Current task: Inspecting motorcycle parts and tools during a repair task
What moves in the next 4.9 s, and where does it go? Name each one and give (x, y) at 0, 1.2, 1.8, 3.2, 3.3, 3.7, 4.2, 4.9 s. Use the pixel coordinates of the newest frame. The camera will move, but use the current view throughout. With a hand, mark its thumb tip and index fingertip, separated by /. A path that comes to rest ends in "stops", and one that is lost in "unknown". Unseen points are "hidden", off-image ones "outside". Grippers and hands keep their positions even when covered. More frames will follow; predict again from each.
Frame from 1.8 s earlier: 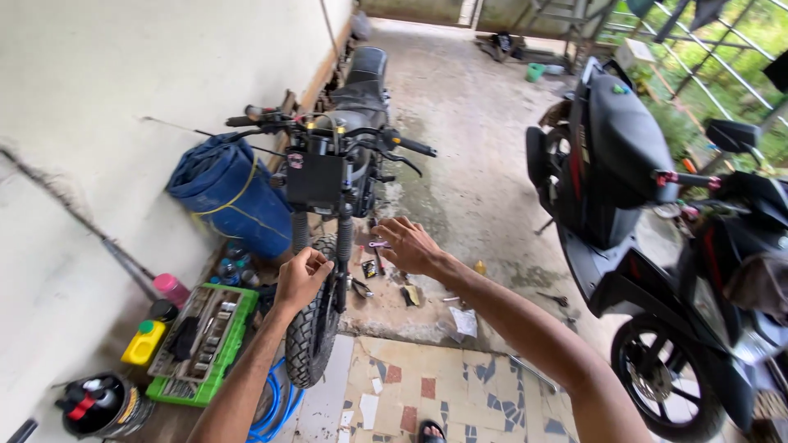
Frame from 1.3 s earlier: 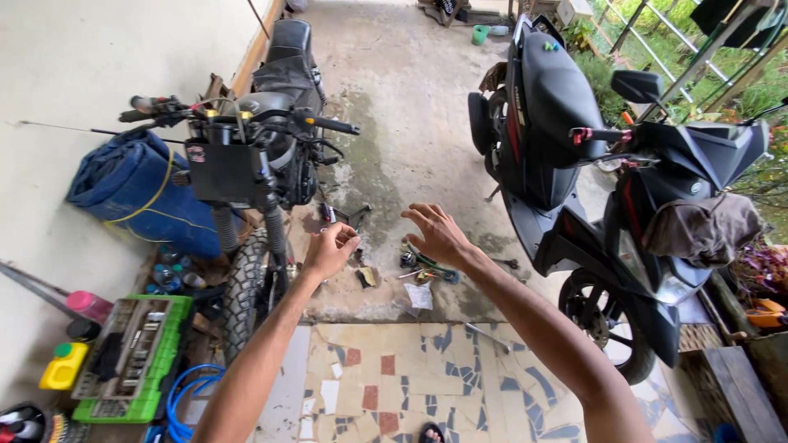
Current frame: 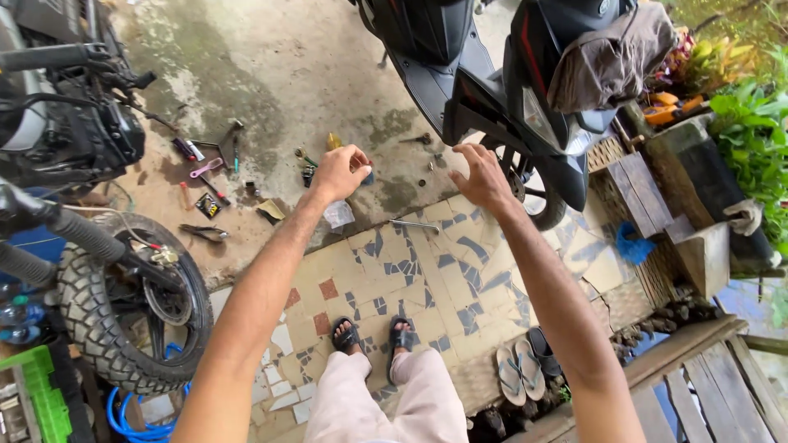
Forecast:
L-shaped chrome socket wrench: (415, 224) (413, 224) (409, 221) (406, 204) (404, 201) (385, 210) (366, 217) (368, 213)
left hand: (367, 172)/(365, 165) (402, 225)/(401, 220) (396, 226)/(396, 218) (389, 213)/(389, 207) (393, 207)/(391, 204) (370, 200)/(378, 203) (340, 193)/(347, 203) (336, 197)/(341, 201)
right hand: (454, 175)/(454, 148) (426, 222)/(426, 212) (424, 227)/(422, 221) (413, 219)/(414, 217) (408, 216)/(411, 215) (391, 222)/(393, 220) (373, 231)/(375, 234) (374, 226)/(384, 224)

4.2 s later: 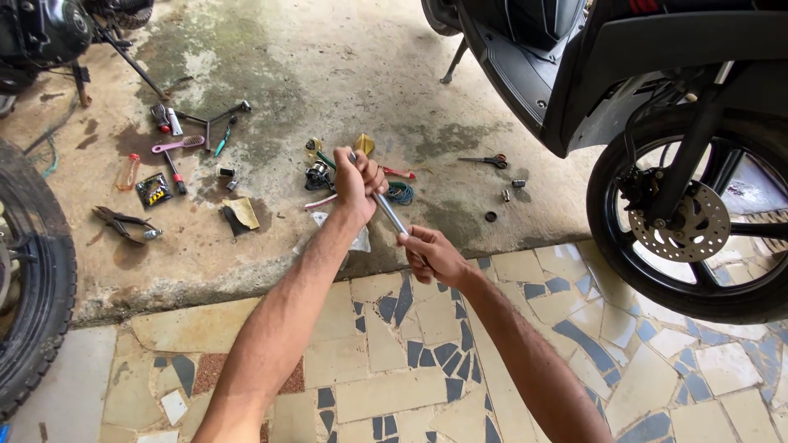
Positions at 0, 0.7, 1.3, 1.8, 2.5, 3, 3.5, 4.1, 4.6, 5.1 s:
L-shaped chrome socket wrench: (388, 210) (394, 211) (427, 214) (439, 204) (445, 186) (424, 179) (427, 172) (435, 165) (436, 174) (414, 174)
left hand: (346, 144)/(356, 168) (338, 163)/(347, 170) (377, 199)/(370, 224) (400, 193)/(390, 224) (390, 185)/(385, 207) (355, 159)/(365, 186) (362, 149)/(368, 174) (370, 154)/(375, 155) (369, 162)/(374, 161) (339, 151)/(350, 156)
right hand: (399, 234)/(402, 243) (401, 230)/(422, 234) (442, 220)/(454, 217) (464, 203)/(473, 201) (507, 164)/(510, 162) (498, 161)/(485, 175) (509, 155)/(490, 172) (521, 158)/(503, 164) (517, 166)/(499, 182) (491, 169)/(476, 184)

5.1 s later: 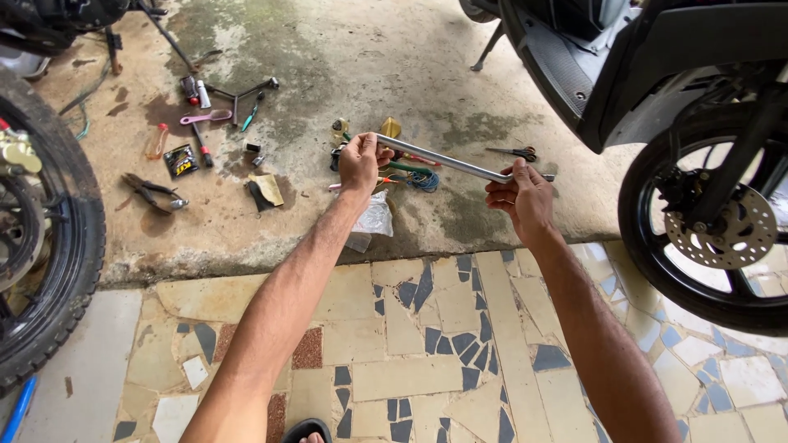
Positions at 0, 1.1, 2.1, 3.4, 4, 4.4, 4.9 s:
L-shaped chrome socket wrench: (442, 159) (407, 155) outside hidden hidden hidden hidden
left hand: (368, 131)/(378, 138) (338, 129)/(346, 132) outside unknown
right hand: (522, 158)/(505, 173) (485, 152)/(466, 169) outside unknown

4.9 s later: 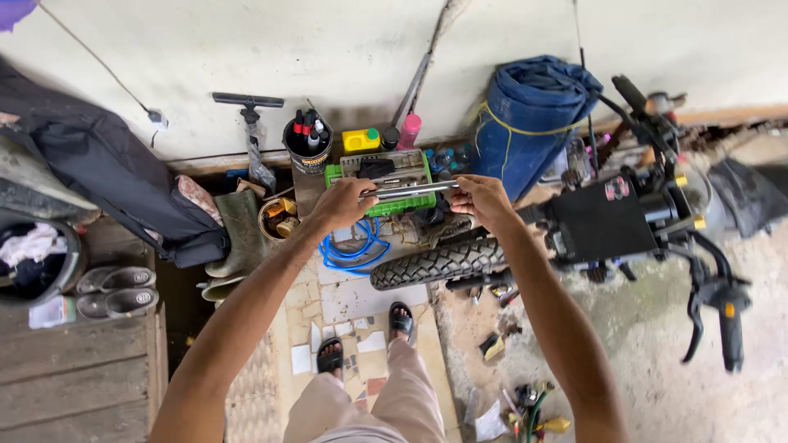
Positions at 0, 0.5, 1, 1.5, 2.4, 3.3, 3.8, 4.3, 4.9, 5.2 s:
L-shaped chrome socket wrench: (411, 190) (417, 147) (400, 170) (396, 171) (406, 171) (400, 176) (382, 178) stops
black cloth: (376, 167) (376, 167) (376, 167) (376, 167) (376, 167) (376, 167) (374, 165) (366, 167) (365, 130) (357, 107)
small metal socket: hidden hidden hidden hidden hidden hidden (372, 173) (350, 165) (343, 145) (337, 129)
left hand: (372, 194)/(372, 184) (379, 178)/(378, 173) (374, 191)/(373, 184) (373, 191)/(372, 185) (394, 181)/(397, 183) (390, 178)/(392, 179) (369, 167)/(369, 167) (342, 160)/(345, 158) (350, 117)/(352, 117) (335, 99)/(344, 104)
right hand: (458, 179)/(452, 179) (433, 160)/(434, 154) (421, 185)/(416, 179) (419, 185)/(415, 179) (422, 186)/(415, 180) (424, 192)/(417, 182) (386, 175)/(379, 165) (367, 169)/(367, 164) (363, 119)/(363, 114) (350, 97)/(354, 89)

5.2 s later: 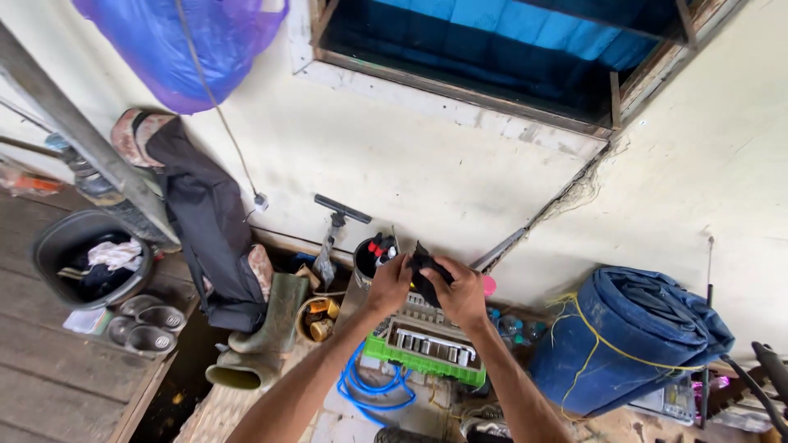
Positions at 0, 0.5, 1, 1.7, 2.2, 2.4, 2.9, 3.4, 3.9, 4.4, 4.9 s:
black cloth: (426, 274) (401, 293) (319, 321) (243, 303) (232, 311) (242, 315) (217, 362) (192, 379) (197, 375) (207, 368) (198, 380)
small metal socket: (397, 288) (389, 263) (315, 258) (252, 274) (232, 293) (224, 300) (207, 317) (197, 334) (199, 317) (212, 306) (204, 313)
left hand: (406, 259)/(415, 264) (383, 257)/(385, 260) (317, 270)/(321, 261) (237, 279)/(248, 262) (255, 324)/(243, 286) (248, 314)/(257, 308) (225, 319)/(231, 320) (219, 340)/(235, 336) (236, 325)/(241, 325) (253, 310)/(259, 307) (250, 320)/(258, 315)
right hand: (421, 268)/(428, 261) (413, 262)/(417, 254) (340, 288)/(347, 273) (299, 312)/(279, 274) (310, 292)/(271, 279) (300, 296)/(268, 294) (259, 328)/(271, 319) (231, 370)/(238, 323) (248, 356)/(251, 327) (240, 344)/(250, 342) (251, 327)/(251, 317)

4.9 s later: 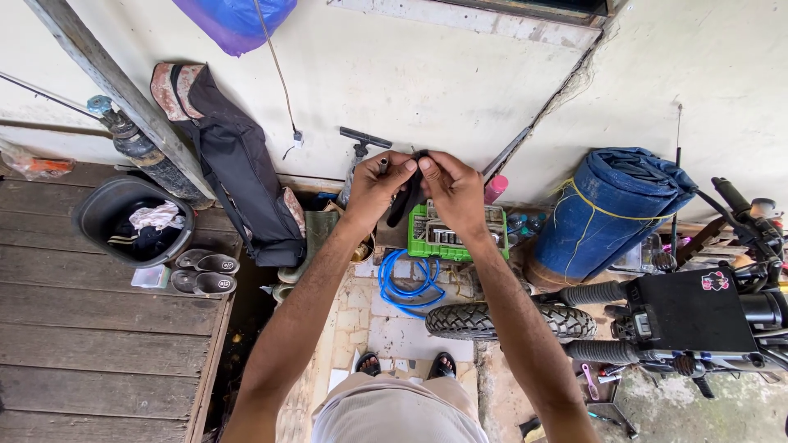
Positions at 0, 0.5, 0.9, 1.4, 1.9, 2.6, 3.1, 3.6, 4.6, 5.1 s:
black cloth: (406, 191) (429, 178) (439, 189) (419, 194) (404, 183) (414, 182) (414, 165) (417, 166) stops
small metal socket: (383, 165) (396, 183) (401, 189) (391, 164) (372, 159) (372, 147) (372, 138) (380, 140) (390, 135) (397, 141)
left hand: (416, 162)/(417, 160) (420, 178)/(412, 174) (428, 187)/(405, 197) (412, 175)/(412, 157) (407, 160)/(405, 148) (411, 144)/(411, 153) (414, 138)/(413, 139) (417, 134)/(419, 138) (428, 140)/(427, 131) (419, 152)/(420, 140)
right hand: (424, 161)/(419, 158) (450, 139)/(446, 149) (473, 139)/(470, 145) (443, 138)/(441, 144) (418, 160)/(417, 141) (437, 157)/(418, 151) (438, 153)/(441, 120) (443, 143)/(423, 133) (428, 154)/(419, 145) (434, 149)/(427, 139)

